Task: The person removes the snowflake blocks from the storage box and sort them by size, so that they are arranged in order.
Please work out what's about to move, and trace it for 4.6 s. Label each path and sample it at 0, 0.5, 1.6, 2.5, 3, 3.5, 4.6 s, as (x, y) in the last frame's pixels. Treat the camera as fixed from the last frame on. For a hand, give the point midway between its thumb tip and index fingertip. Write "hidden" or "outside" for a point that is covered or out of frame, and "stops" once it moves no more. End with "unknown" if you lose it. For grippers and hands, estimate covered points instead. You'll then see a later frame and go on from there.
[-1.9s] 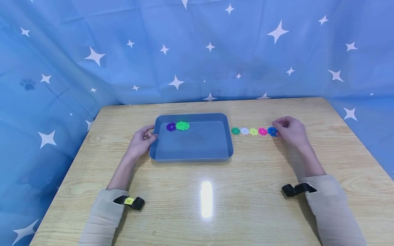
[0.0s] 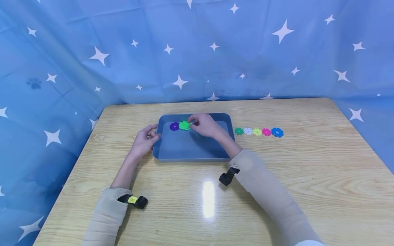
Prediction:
light green snowflake block: (185, 125) (186, 126) (197, 125) (231, 120) (258, 120) (283, 125) (289, 132)
right hand: (193, 124) (189, 129) (203, 122) (240, 118) (268, 117) (292, 121) (297, 129)

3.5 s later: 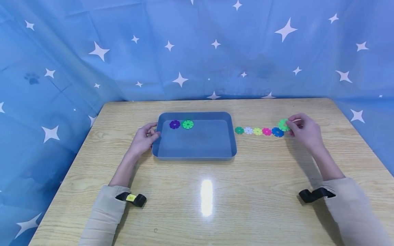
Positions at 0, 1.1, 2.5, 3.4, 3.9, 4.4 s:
light green snowflake block: (284, 125) (289, 132) stops
right hand: (293, 121) (298, 129) (252, 114) (212, 116) (197, 124) (192, 125)

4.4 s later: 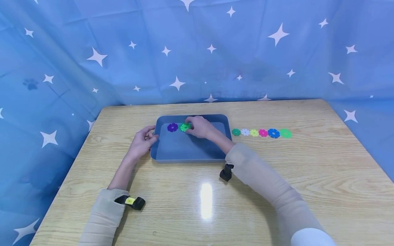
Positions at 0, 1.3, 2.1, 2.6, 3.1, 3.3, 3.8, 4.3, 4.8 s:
light green snowflake block: (185, 128) (208, 123) (235, 116) (258, 116) (280, 121) (286, 123) (297, 130) stops
right hand: (189, 127) (214, 123) (242, 115) (265, 115) (288, 120) (294, 122) (306, 129) stops

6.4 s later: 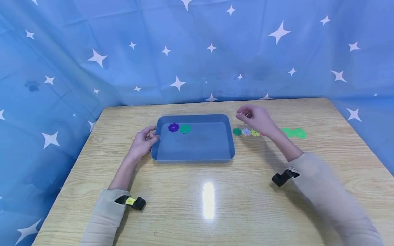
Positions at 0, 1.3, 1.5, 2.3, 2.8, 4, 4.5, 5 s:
large dark green snowflake block: (185, 129) (185, 129) (185, 129) (180, 136) (178, 137) (200, 124) (226, 117) (254, 114)
right hand: (242, 115) (191, 126) (190, 126) (191, 132) (183, 136) (206, 122) (233, 114) (261, 112)

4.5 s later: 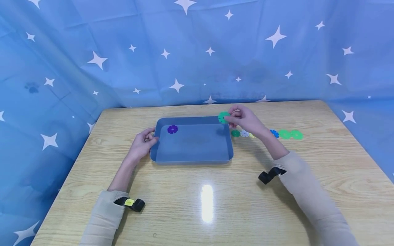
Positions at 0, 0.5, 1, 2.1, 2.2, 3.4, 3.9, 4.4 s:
large dark green snowflake block: (224, 118) (252, 116) (277, 116) (310, 131) (310, 133) stops
right hand: (232, 115) (259, 114) (288, 115) (319, 130) (319, 131) (317, 126) (293, 118) (258, 116)

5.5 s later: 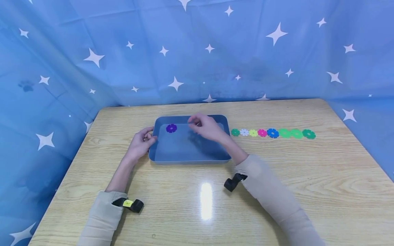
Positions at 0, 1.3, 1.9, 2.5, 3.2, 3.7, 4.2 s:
purple snowflake block: (171, 128) (174, 130) (178, 130) (201, 119) (233, 121) (262, 123) (293, 127)
right hand: (193, 124) (178, 130) (183, 127) (207, 117) (239, 120) (269, 120) (301, 125)

